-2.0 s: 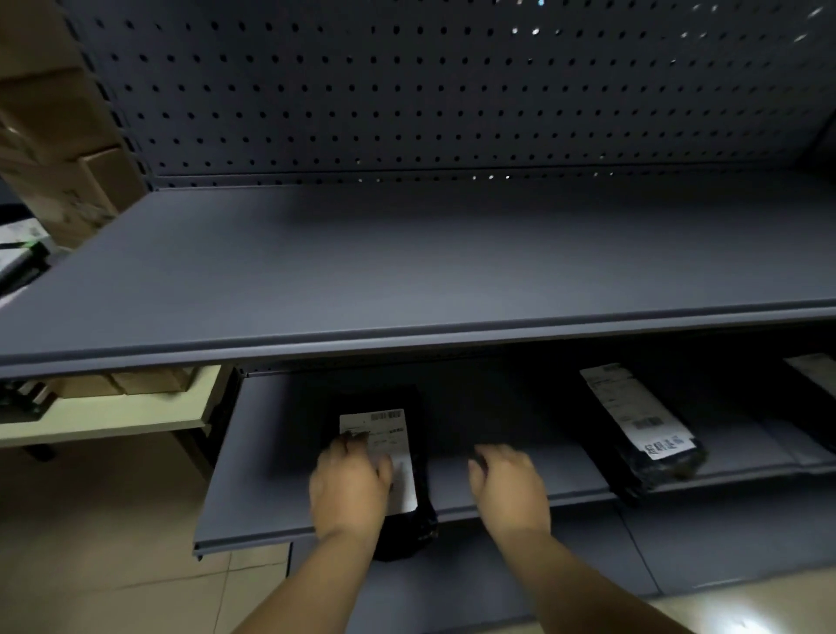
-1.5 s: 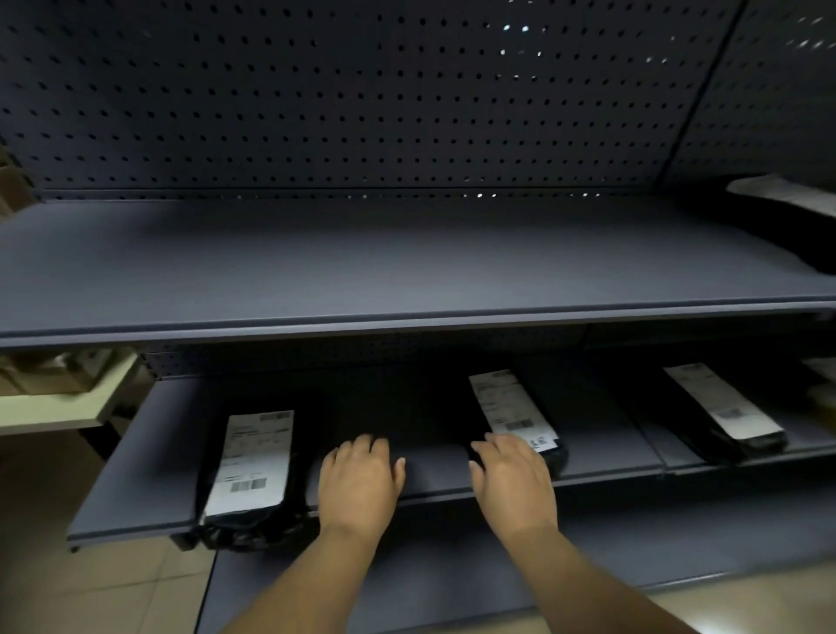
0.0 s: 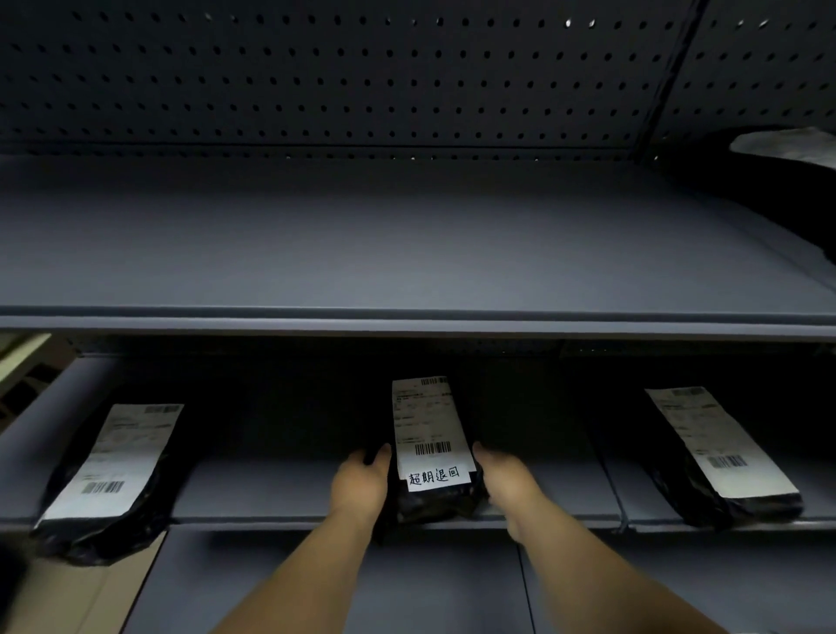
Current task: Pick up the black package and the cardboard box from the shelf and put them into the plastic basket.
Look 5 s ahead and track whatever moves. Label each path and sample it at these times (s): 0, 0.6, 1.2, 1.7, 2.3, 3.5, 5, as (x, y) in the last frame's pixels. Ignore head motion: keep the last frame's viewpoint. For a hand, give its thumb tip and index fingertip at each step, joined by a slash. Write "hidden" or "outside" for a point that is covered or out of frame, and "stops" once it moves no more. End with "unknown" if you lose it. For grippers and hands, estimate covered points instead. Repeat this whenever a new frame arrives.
black package with handwritten note: (432, 444) (430, 448) (440, 486) (482, 518) (603, 499) hidden hidden
left hand: (384, 441)/(375, 450) (390, 446)/(379, 443) (393, 509)/(373, 478) (426, 546)/(409, 502) (504, 479)/(511, 474) outside outside
right hand: (473, 443)/(459, 457) (461, 444)/(441, 459) (478, 500)/(461, 498) (510, 519)/(491, 520) (628, 508)/(605, 512) unknown

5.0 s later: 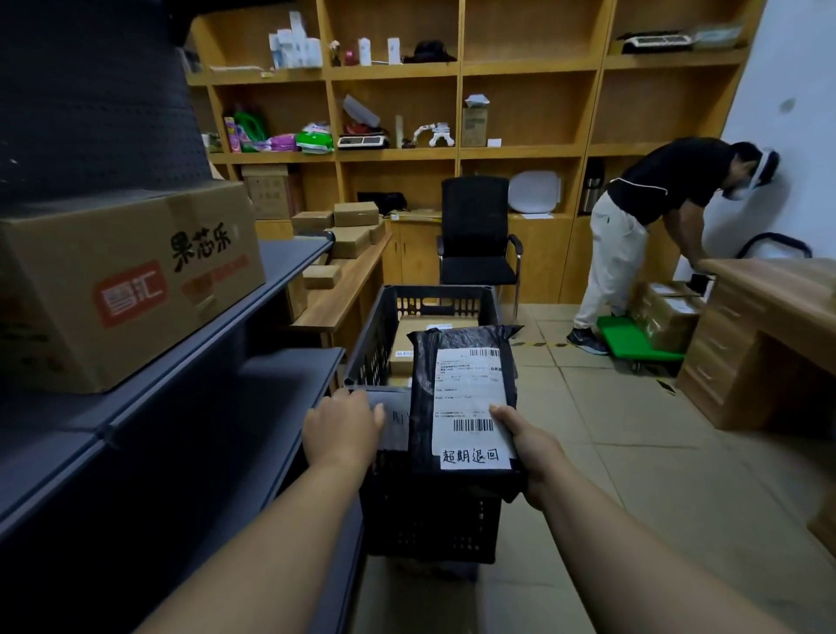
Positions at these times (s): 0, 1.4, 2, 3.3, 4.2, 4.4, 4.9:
black package with handwritten note: (466, 409) (428, 308) (423, 316) (429, 299) hidden hidden hidden
left hand: (376, 397)/(360, 404) (403, 311)/(405, 316) (399, 321)/(402, 325) (363, 327)/(350, 337) outside outside unknown
right hand: (482, 408)/(477, 428) (435, 314)/(436, 329) (433, 323)/(435, 329) (403, 320)/(401, 315) (119, 593)/(114, 567) outside outside

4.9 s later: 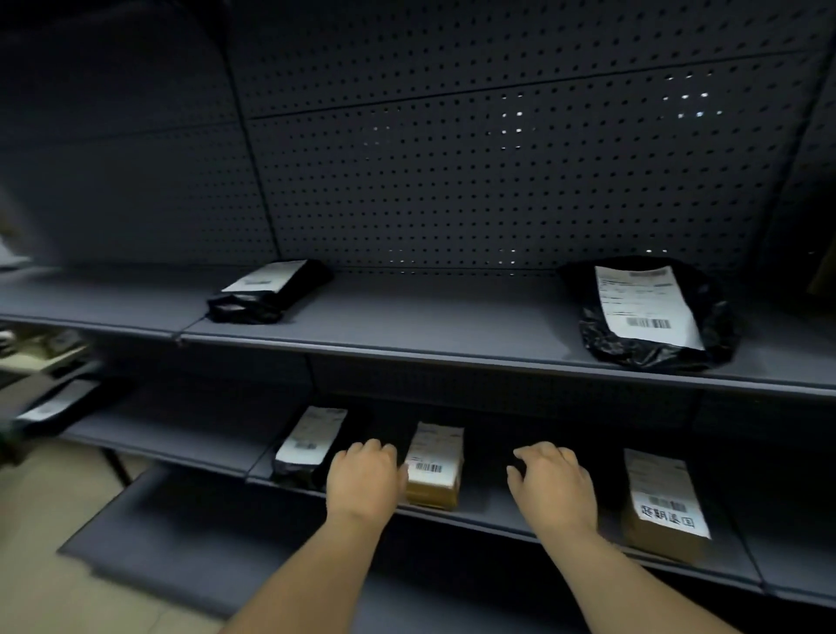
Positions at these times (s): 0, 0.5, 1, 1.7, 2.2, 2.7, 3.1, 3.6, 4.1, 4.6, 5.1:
small black package with white label: (313, 443) (313, 443) (313, 443) (313, 443) (313, 443) (313, 443) (313, 443) (311, 443) (304, 436) (262, 418) (258, 421)
left hand: (406, 456)/(388, 458) (338, 482)/(322, 486) (234, 477)/(225, 478) (182, 469)/(181, 472) (217, 438)/(213, 445) (242, 433)/(237, 439) (263, 438)/(258, 447) (281, 432)/(287, 449) (273, 422)/(282, 432) (234, 418)/(238, 420) (230, 423)/(234, 425)
right hand: (509, 457)/(513, 440) (458, 485)/(461, 467) (353, 477)/(363, 459) (283, 492)/(301, 471) (305, 450)/(319, 435) (311, 433)/(326, 421) (315, 440)/(338, 434) (335, 449)/(337, 466) (321, 445)/(327, 457) (280, 435)/(273, 442) (275, 439)/(268, 441)

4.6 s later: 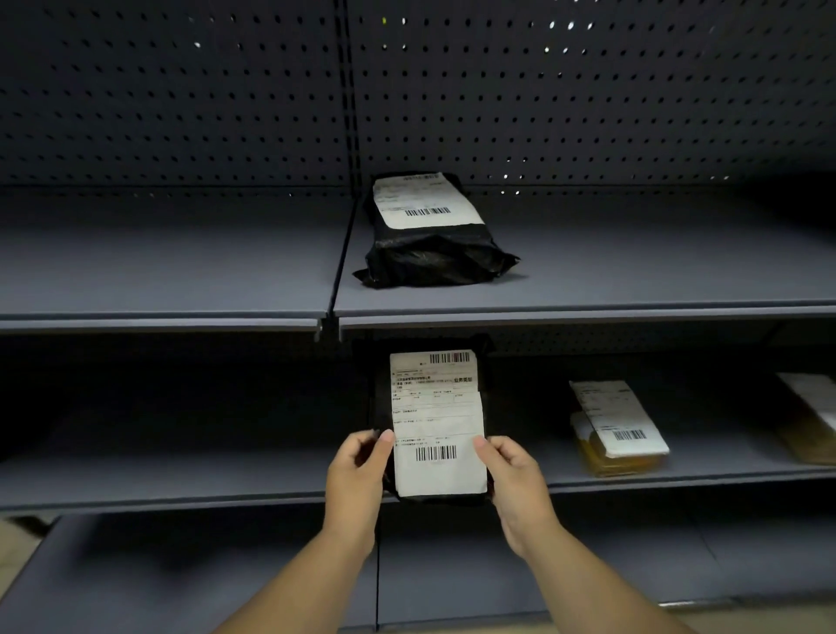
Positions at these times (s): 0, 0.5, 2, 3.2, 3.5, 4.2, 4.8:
left hand: (387, 433)/(392, 434) (389, 442)/(395, 443) (388, 428)/(380, 436) (618, 412)/(589, 401) (645, 423)/(612, 412) (586, 417)/(571, 438) (573, 410)/(586, 426)
right hand: (472, 442)/(464, 453) (476, 451)/(467, 456) (464, 429)/(464, 443) (702, 425)/(693, 399) (729, 436)/(717, 410) (669, 428)/(660, 433) (648, 417)/(628, 431)

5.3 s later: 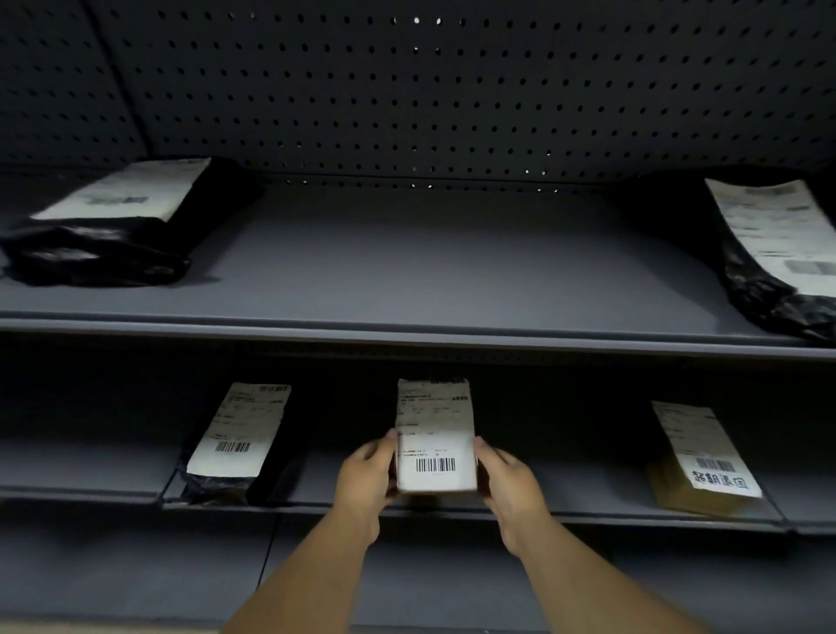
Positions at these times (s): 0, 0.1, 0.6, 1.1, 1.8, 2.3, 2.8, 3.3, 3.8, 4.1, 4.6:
small cardboard box with yellow tape: (435, 438) (435, 441) (439, 458) (445, 454) (432, 447) (428, 451) stops
left hand: (395, 431)/(401, 436) (395, 437)/(400, 440) (394, 457)/(399, 450) (401, 451)/(404, 443) (394, 434)/(394, 442) (395, 435)/(389, 441) (393, 435)/(385, 443) (385, 427)/(379, 427) (436, 435)/(421, 431) (484, 429)/(467, 421) (621, 436)/(595, 429)
right hand: (470, 441)/(464, 446) (471, 446)/(465, 449) (476, 474)/(470, 467) (481, 468)/(476, 460) (462, 450)/(462, 460) (454, 449)/(455, 461) (450, 447)/(454, 459) (474, 441)/(480, 442) (494, 454)/(500, 427) (545, 453)/(550, 427) (695, 457)/(686, 429)

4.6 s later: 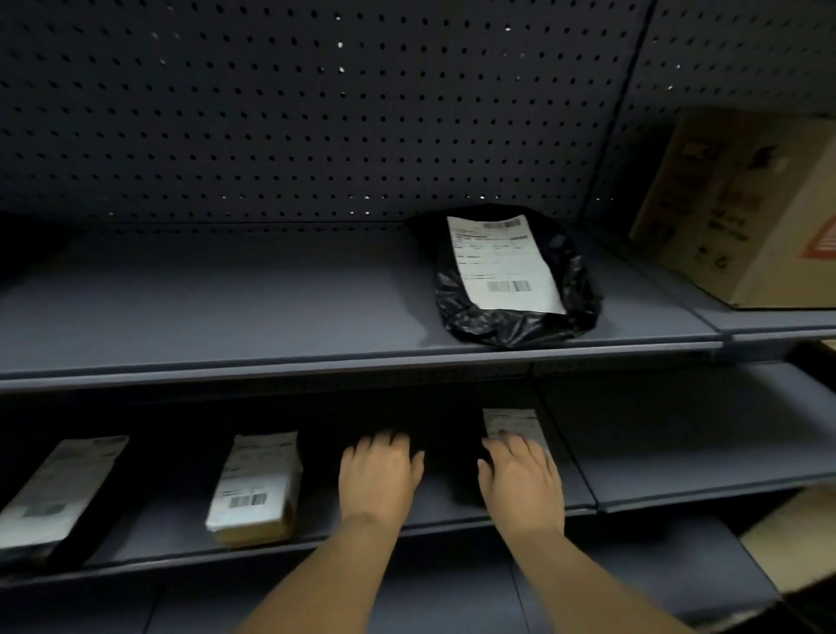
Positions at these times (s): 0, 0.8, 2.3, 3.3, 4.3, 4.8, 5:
small cardboard box with handwritten note: (515, 438) (515, 438) (522, 454) (532, 479) (655, 487) outside outside
left hand: (418, 445)/(405, 442) (522, 463)/(500, 453) (485, 441)/(492, 458) (505, 486)/(503, 488) (566, 460)/(542, 446) (715, 496)/(680, 479) (810, 513)/(767, 492)
right hand: (481, 455)/(482, 431) (592, 475)/(585, 448) (551, 450)/(543, 464) (561, 491)/(554, 488) (698, 511)/(686, 515) outside outside

